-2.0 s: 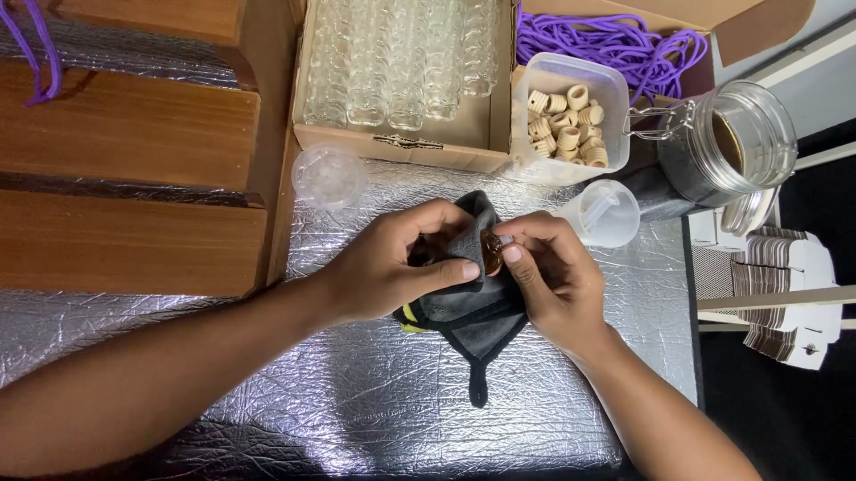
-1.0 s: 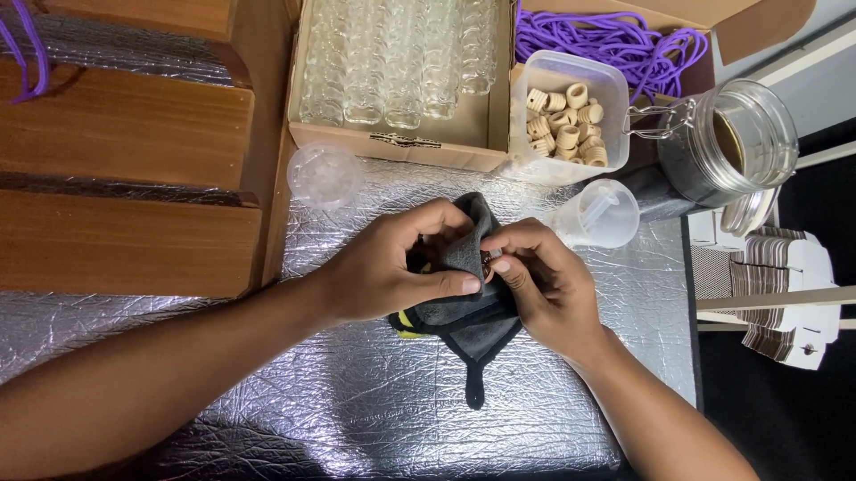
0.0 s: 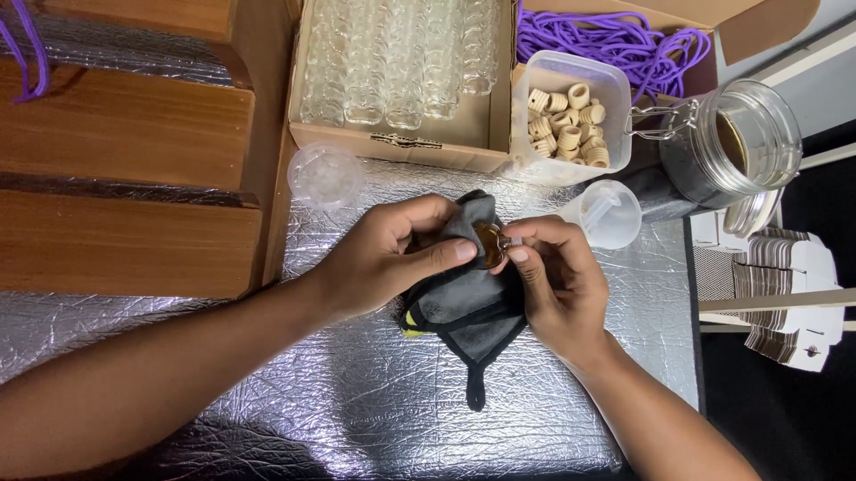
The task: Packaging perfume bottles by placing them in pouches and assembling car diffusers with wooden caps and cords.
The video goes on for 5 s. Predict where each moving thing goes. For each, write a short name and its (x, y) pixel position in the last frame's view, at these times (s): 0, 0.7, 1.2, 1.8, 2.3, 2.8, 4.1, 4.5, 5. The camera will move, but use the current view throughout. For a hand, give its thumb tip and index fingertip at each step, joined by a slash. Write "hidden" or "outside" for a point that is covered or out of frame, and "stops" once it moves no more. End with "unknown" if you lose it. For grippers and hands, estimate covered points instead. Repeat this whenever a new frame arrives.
right hand: (516, 246)/(508, 227) (522, 248)/(516, 226) (516, 247)/(512, 225) (522, 238)/(517, 224) (521, 241)/(514, 220) (508, 250)/(507, 236) (508, 255)/(511, 239) (506, 257)/(508, 248) (511, 257)/(513, 245)

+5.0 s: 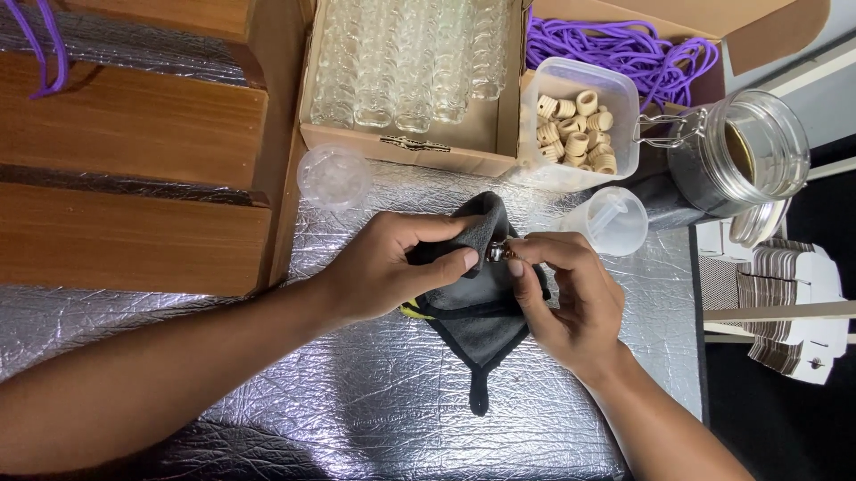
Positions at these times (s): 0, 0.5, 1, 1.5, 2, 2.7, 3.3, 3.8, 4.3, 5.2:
left hand: (477, 258)/(496, 229) (478, 263)/(495, 227) (468, 266)/(484, 244) (476, 267)/(480, 247) (478, 268)/(484, 250) (479, 262)/(485, 245) (469, 266)/(492, 245) (481, 266)/(489, 251) (478, 253)/(494, 240) (480, 254)/(491, 225)
right hand: (518, 260)/(521, 248) (518, 260)/(519, 241) (501, 269)/(503, 250) (503, 270)/(498, 256) (496, 273)/(492, 267) (503, 271)/(502, 266) (511, 274)/(512, 267) (507, 273)/(507, 260) (510, 256)/(514, 230) (501, 259)/(506, 244)

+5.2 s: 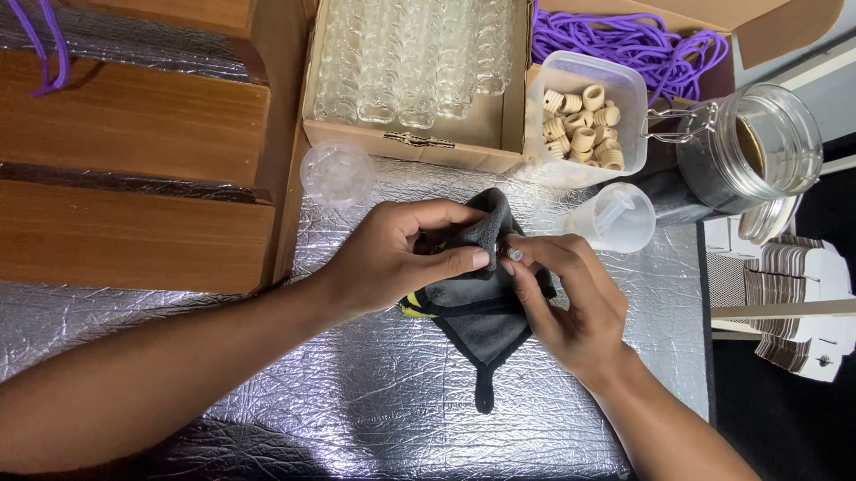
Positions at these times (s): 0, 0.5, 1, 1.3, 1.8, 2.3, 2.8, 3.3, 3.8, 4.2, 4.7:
small amber perfume bottle: (504, 250) (503, 262) (497, 266) (501, 265) (502, 266) (502, 267) (502, 254) stops
left hand: (486, 254)/(497, 224) (482, 262)/(495, 231) (480, 260)/(489, 247) (483, 263)/(488, 252) (484, 268)/(493, 247) (482, 268)/(494, 244) (475, 252)/(489, 237) (484, 266)/(493, 237) (486, 266)/(493, 241) (485, 263)/(492, 238) (482, 258)/(491, 233)
right hand: (507, 259)/(512, 244) (503, 267)/(502, 253) (498, 274)/(492, 259) (502, 274)/(499, 260) (498, 273)/(502, 261) (497, 275)/(507, 264) (515, 261)/(520, 250) (507, 271)/(505, 260) (503, 274)/(499, 265) (503, 276)/(495, 268) (500, 271)/(500, 254)

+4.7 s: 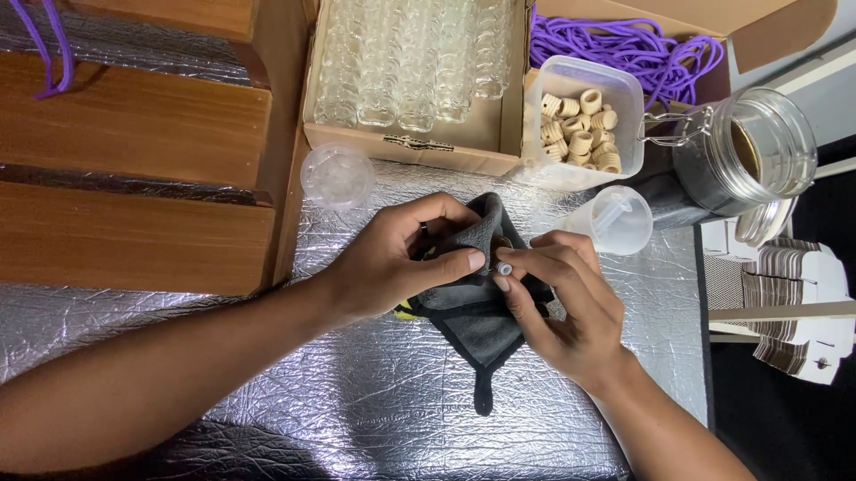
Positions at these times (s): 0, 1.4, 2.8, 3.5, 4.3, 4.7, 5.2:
small amber perfume bottle: (500, 261) (500, 241) (494, 245) (495, 253) (489, 266) (498, 260) (490, 266)
left hand: (481, 258)/(489, 234) (479, 243)/(491, 224) (477, 243)/(485, 238) (479, 253)/(482, 240) (481, 243)/(480, 251) (485, 276)/(486, 240) (482, 255)/(484, 246)
right hand: (499, 272)/(499, 254) (523, 261)/(529, 239) (514, 255)/(513, 231) (506, 264)/(505, 245) (500, 268)/(501, 252) (507, 267)/(506, 245) (506, 263)/(502, 245)

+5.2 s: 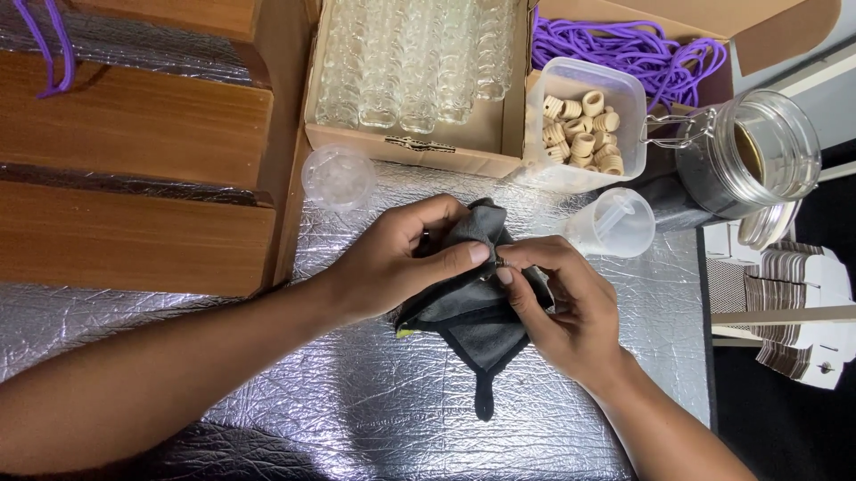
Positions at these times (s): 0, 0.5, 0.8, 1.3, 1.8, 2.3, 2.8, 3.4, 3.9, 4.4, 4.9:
small amber perfume bottle: (491, 267) (500, 251) (495, 265) (498, 256) (500, 262) (500, 261) (497, 250) (497, 241) (500, 238) (499, 243) (499, 252)
left hand: (483, 256)/(485, 247) (488, 268)/(487, 238) (482, 247)/(486, 248) (487, 266)/(486, 246) (488, 277)/(487, 247) (480, 276)/(489, 244) (471, 262)/(486, 246) (478, 238)/(488, 241) (478, 232)/(487, 241) (479, 244)/(490, 232) (482, 259)/(495, 236)
right hand: (507, 264)/(503, 247) (511, 263)/(512, 242) (509, 269)/(509, 247) (507, 267)/(508, 248) (505, 268)/(503, 248) (510, 267)/(511, 248) (521, 261)/(521, 242) (523, 256)/(527, 235) (528, 257)/(529, 242) (530, 251)/(528, 239) (517, 261)/(524, 252)

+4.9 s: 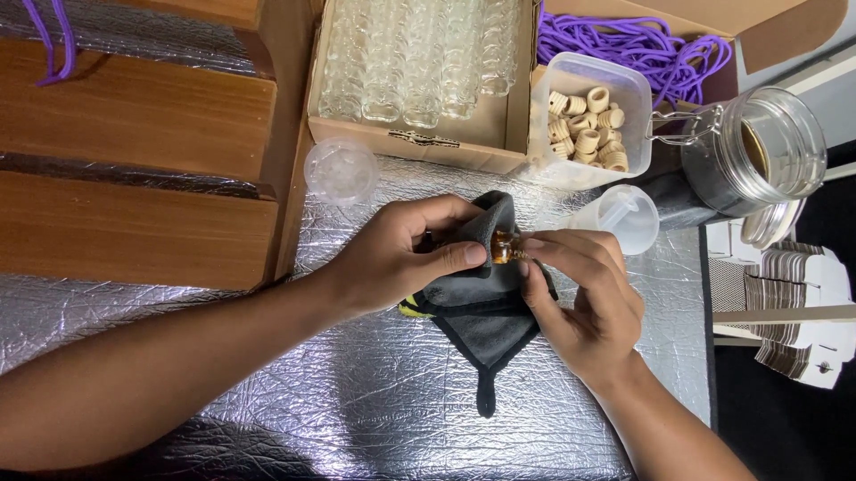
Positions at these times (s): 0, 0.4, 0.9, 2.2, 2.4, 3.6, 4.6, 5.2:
small amber perfume bottle: (504, 247) (502, 251) (500, 254) (498, 263) (494, 261) (505, 261) stops
right hand: (522, 257)/(530, 247) (511, 260)/(519, 253) (512, 259)/(509, 243) (500, 269)/(493, 262) (503, 267)/(492, 263) (511, 267)/(506, 260) (511, 260)/(508, 251) (511, 260)/(513, 248)

